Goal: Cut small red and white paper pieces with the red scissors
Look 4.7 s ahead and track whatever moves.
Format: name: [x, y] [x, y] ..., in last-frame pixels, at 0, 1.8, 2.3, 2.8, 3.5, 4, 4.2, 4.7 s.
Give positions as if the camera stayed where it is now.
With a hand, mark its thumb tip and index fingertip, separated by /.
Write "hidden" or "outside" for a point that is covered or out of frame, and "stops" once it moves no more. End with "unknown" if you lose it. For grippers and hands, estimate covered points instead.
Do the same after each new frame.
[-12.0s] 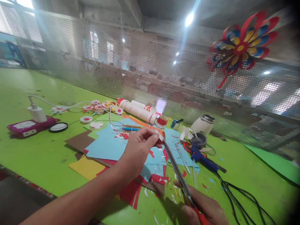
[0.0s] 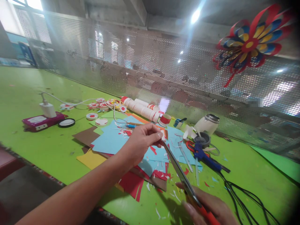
red-handled scissors: hidden hidden [205, 179] [205, 168] [195, 155] [195, 159] [204, 160] [210, 165]
small white paper piece: [163, 135] [163, 134] [167, 140] [180, 172] [179, 169] [179, 171] [177, 175] [188, 171]
left hand: [166, 134]/[161, 137] [164, 130]/[162, 135] [171, 138]/[166, 141] [184, 172]/[177, 170] [180, 158]/[178, 171] [187, 178]/[176, 176] [187, 182]/[175, 180] [190, 181]/[185, 181]

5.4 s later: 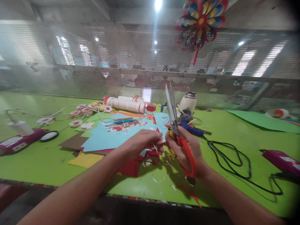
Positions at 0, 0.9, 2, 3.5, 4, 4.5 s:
red-handled scissors: [175, 130] [176, 128] [172, 132] [167, 137] stops
left hand: [164, 138]/[165, 147] [140, 125]/[139, 127] [142, 134]/[143, 136] [145, 137]/[146, 138] [145, 133]/[144, 134] [143, 133]/[146, 130]
right hand: [168, 139]/[166, 128] [168, 132]/[168, 132] [165, 138]/[163, 134] [162, 143]/[159, 138] stops

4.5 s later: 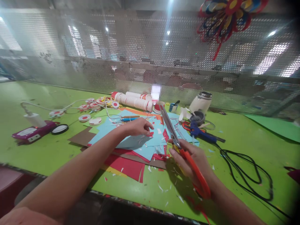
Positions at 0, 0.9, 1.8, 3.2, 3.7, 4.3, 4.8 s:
red-handled scissors: [177, 144] [182, 138] [196, 132] [180, 145] [177, 147] [174, 148] [174, 150]
small red and white paper piece: hidden [158, 114] [181, 141] [162, 124] [158, 118] [162, 123] [163, 123]
left hand: [149, 135]/[153, 131] [161, 114]/[159, 114] [174, 151]/[185, 145] [163, 123]/[160, 128] [158, 118]/[154, 125] [164, 125]/[162, 131] [166, 126]/[164, 134]
right hand: [171, 149]/[168, 143] [175, 143]/[172, 141] [184, 145]/[181, 132] [177, 149]/[168, 143] unknown

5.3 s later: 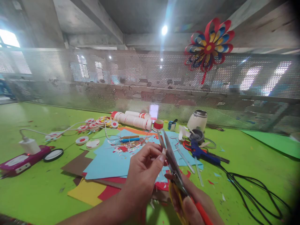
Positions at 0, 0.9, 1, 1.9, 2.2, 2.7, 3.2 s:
red-handled scissors: [179, 179] [180, 180] [180, 181] [180, 180] [182, 180] [198, 169] [194, 183]
small red and white paper piece: [164, 151] [164, 152] [164, 151] [163, 152] [163, 151] [181, 191] [180, 177]
left hand: [167, 155]/[167, 165] [165, 156]/[164, 165] [165, 156]/[164, 165] [165, 155]/[163, 166] [165, 155]/[162, 163] [184, 189]/[181, 196] [186, 184]/[179, 183]
right hand: [183, 198]/[164, 179] [180, 197]/[166, 178] [180, 196]/[165, 179] [179, 197]/[166, 179] [182, 192]/[168, 178] [185, 179]/[181, 163] [184, 188]/[175, 174]

